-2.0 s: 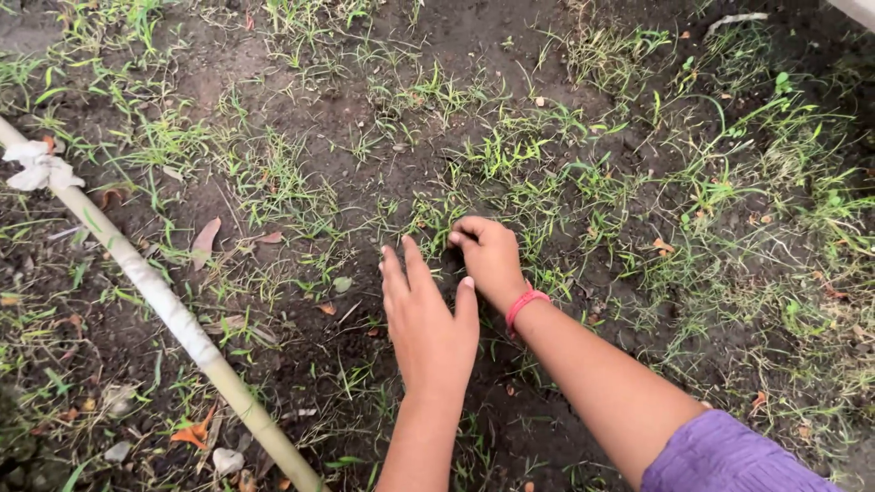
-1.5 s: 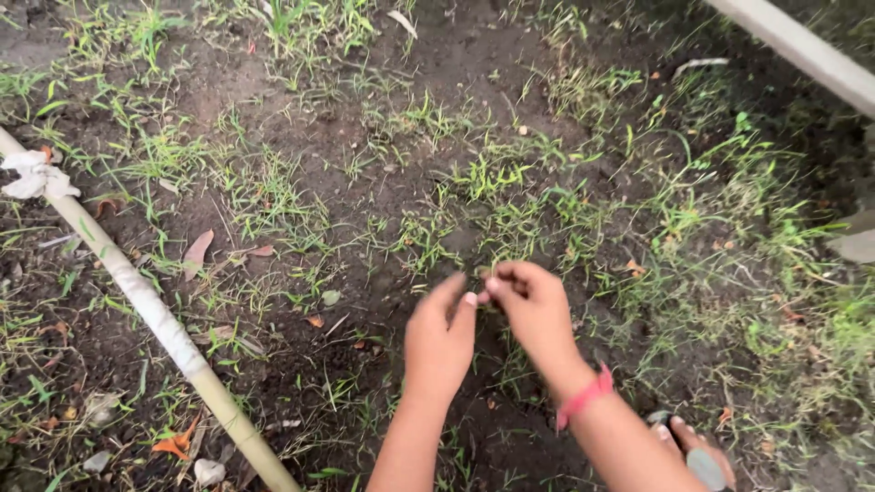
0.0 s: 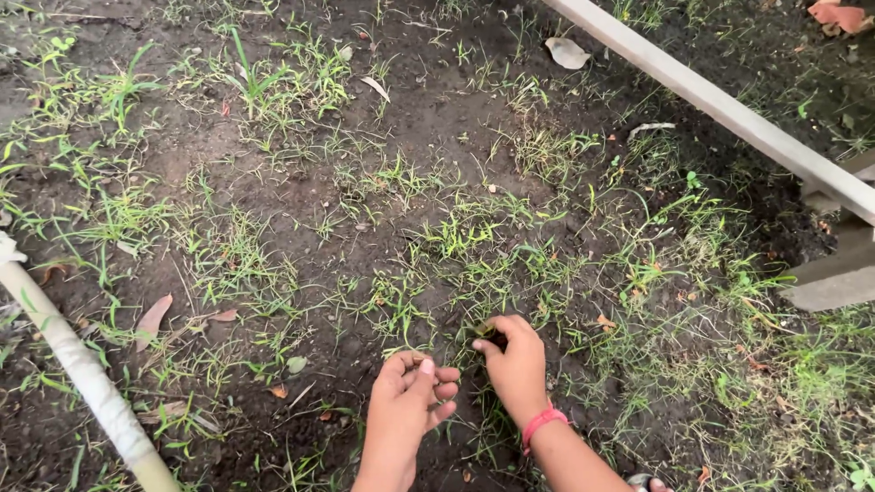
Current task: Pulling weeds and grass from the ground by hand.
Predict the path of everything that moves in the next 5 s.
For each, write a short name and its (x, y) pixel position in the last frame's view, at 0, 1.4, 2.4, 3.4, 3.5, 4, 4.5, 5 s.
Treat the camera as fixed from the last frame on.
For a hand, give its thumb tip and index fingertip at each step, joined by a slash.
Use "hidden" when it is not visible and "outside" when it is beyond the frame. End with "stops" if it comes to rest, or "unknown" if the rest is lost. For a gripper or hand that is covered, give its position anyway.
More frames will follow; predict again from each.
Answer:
bunch of grass and weeds: (427, 359) (458, 365) (546, 376) (580, 378) (582, 368) (573, 400) (508, 466) (593, 412)
left hand: (428, 362)/(435, 364) (459, 377)/(470, 376) (544, 389)/(545, 391) (570, 387)/(582, 382) (546, 351)/(593, 361) (542, 374)/(572, 402) (490, 431)/(516, 476) (569, 380)/(595, 417)
right hand: (478, 341)/(486, 328) (524, 372)/(533, 363) (613, 332)/(602, 341) (610, 346)/(588, 352) (612, 351)/(587, 350) outside outside (663, 419)/(667, 404)

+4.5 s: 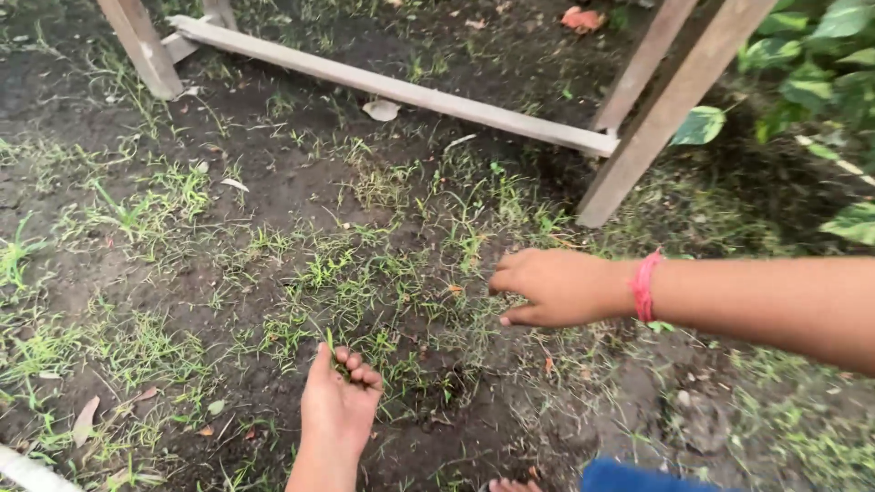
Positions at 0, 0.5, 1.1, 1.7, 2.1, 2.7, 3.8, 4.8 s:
bunch of grass and weeds: (338, 361) (396, 317) (446, 303) (434, 324) (428, 334) (420, 338) (429, 341) (433, 341)
left hand: (323, 348)/(340, 362) (378, 306)/(397, 319) (429, 291)/(445, 302) (417, 311)/(435, 321) (416, 327)/(433, 335) (412, 336)/(426, 345) (419, 340)/(437, 350) (425, 342)/(441, 352)
right hand: (501, 326)/(493, 295) (466, 309)/(470, 300) (472, 322)/(468, 316) (470, 315)/(461, 316) (479, 327)/(479, 328) (488, 320)/(478, 311) (473, 323)/(471, 319) (472, 328)/(469, 328)

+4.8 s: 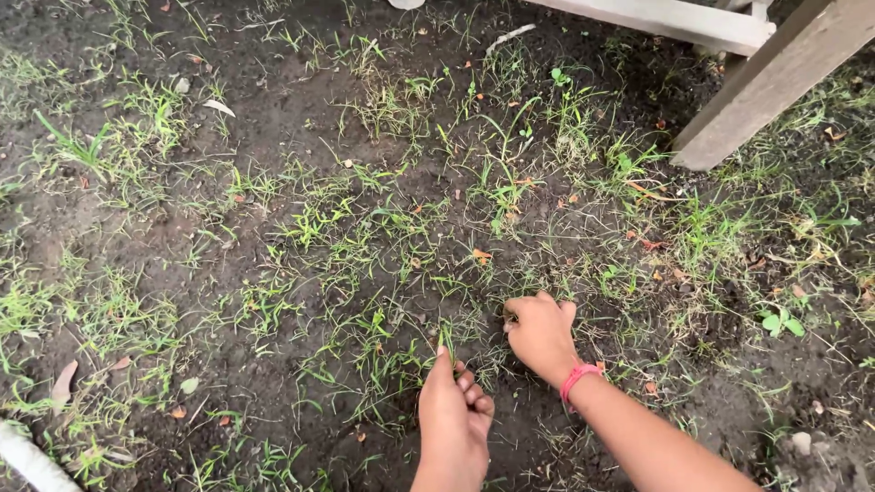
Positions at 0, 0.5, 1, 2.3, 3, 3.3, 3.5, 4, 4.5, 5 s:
bunch of grass and weeds: (448, 353) (446, 357) (446, 357) (442, 359) (442, 355) (446, 354) (452, 356) (438, 350) (432, 359) (429, 363)
left hand: (438, 351)/(458, 369) (436, 357)/(456, 375) (438, 357)/(454, 375) (433, 362)/(448, 379) (434, 360)/(449, 375) (437, 358)/(453, 372) (445, 357)/(463, 366) (417, 358)/(437, 362) (425, 364)/(447, 375) (426, 366)/(447, 377)
right hand: (510, 326)/(507, 324) (498, 327)/(511, 335) (506, 332)/(512, 335) (506, 322)/(505, 319) (524, 307)/(518, 307) (552, 318)/(542, 319) (532, 328)/(522, 326) (487, 365)/(473, 351) (470, 353)/(476, 313) (491, 336)/(481, 329)

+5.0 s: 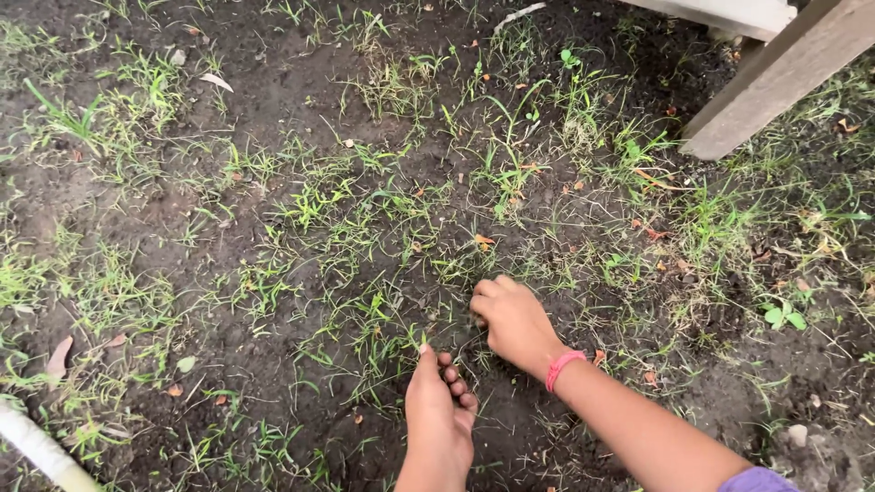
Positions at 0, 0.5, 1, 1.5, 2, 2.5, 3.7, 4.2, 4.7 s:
bunch of grass and weeds: (428, 347) (435, 353) (405, 346) (415, 347) (418, 347) (422, 351) (424, 372) stops
left hand: (424, 350)/(445, 362) (426, 353)/(451, 361) (410, 349)/(425, 347) (422, 347)/(440, 350) (424, 347)/(441, 351) (418, 346)/(439, 346) (416, 363)/(428, 363) (426, 366)/(440, 366) (427, 368)/(440, 370)
right hand: (491, 321)/(481, 314) (502, 324)/(500, 324) (470, 309)/(457, 298) (466, 296)/(456, 292) (453, 304)/(438, 292) (461, 311)/(457, 293) (503, 369)/(496, 364) (496, 371)/(489, 363) (528, 360)/(520, 356)

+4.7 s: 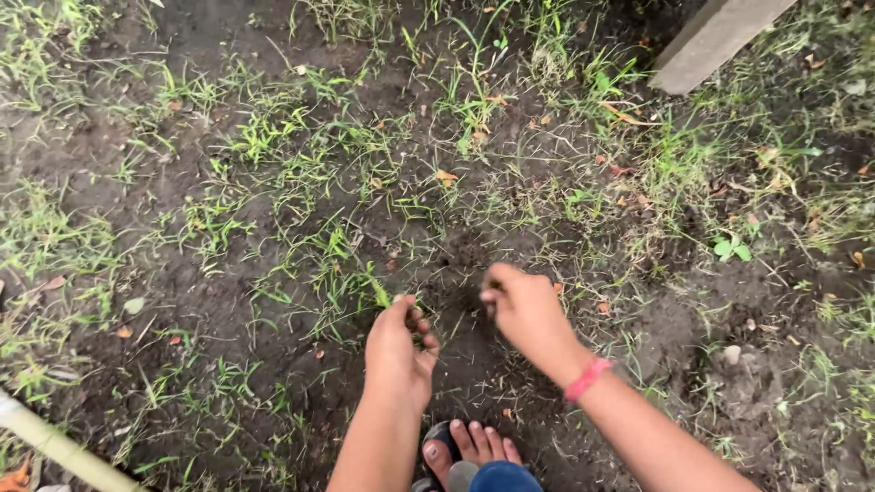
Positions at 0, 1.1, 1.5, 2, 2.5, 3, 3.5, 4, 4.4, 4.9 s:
bunch of grass and weeds: (394, 302) (406, 306) (395, 290) (366, 308) (371, 312) (345, 306) (314, 270) (348, 271) (370, 275) (398, 320)
left hand: (397, 300)/(410, 302) (406, 301)/(420, 303) (378, 288)/(404, 306) (353, 305)/(377, 316) (360, 310)/(386, 320) (331, 300)/(355, 313) (327, 262)/(308, 282) (393, 288)/(339, 283) (371, 287)/(365, 303) (396, 327)/(389, 339)
right hand: (497, 292)/(490, 288) (524, 267)/(517, 274) (429, 279)/(418, 272) (427, 329)/(419, 312) (440, 299)/(440, 291) (428, 315)/(413, 298) (404, 294)/(392, 279) (405, 304)/(395, 288) (414, 299)/(403, 285) (406, 317)/(364, 281)

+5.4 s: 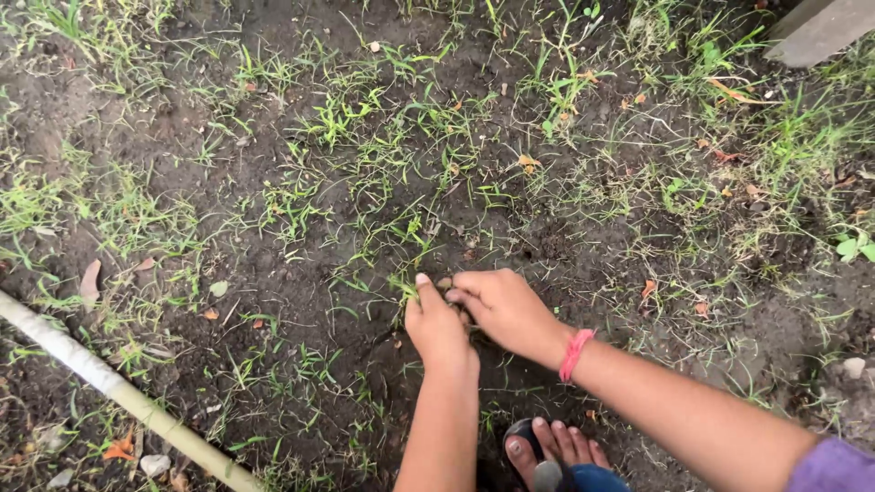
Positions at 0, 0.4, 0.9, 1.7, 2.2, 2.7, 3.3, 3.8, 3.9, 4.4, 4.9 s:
bunch of grass and weeds: (417, 290) (433, 254) (386, 232) (413, 244) (382, 258) (418, 225) (426, 236) (481, 267) (485, 272) (485, 250) (471, 226)
left hand: (425, 274)/(445, 285) (433, 246)/(447, 252) (387, 218)/(376, 248) (410, 258)/(396, 258) (387, 251)/(382, 261) (424, 234)/(399, 229) (434, 245)/(417, 248) (477, 242)/(490, 269) (467, 221)/(497, 251) (453, 211)/(476, 226) (450, 189)/(470, 208)
right hand: (455, 293)/(459, 296) (467, 269)/(460, 256) (477, 258)/(466, 234) (494, 236)/(488, 216) (492, 236)/(484, 215) (498, 238)/(490, 215) (507, 239)/(499, 216) (495, 248)/(485, 237) (498, 251)/(486, 237) (532, 232)/(520, 212) (549, 215)/(560, 162)

